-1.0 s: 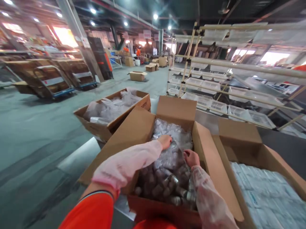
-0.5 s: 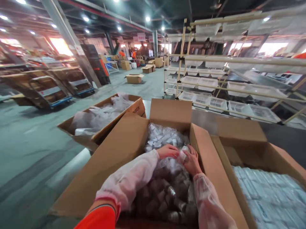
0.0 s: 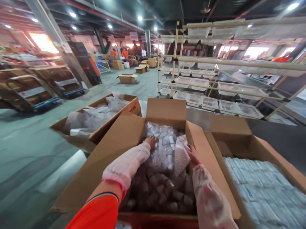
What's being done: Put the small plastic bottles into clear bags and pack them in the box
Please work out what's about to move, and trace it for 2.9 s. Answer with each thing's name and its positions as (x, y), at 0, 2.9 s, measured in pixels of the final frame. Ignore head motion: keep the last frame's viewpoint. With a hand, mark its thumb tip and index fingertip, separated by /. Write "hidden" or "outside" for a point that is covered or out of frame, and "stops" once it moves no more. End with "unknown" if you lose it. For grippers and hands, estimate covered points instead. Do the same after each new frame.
left hand: (158, 145)/(157, 141) (176, 171)/(173, 171)

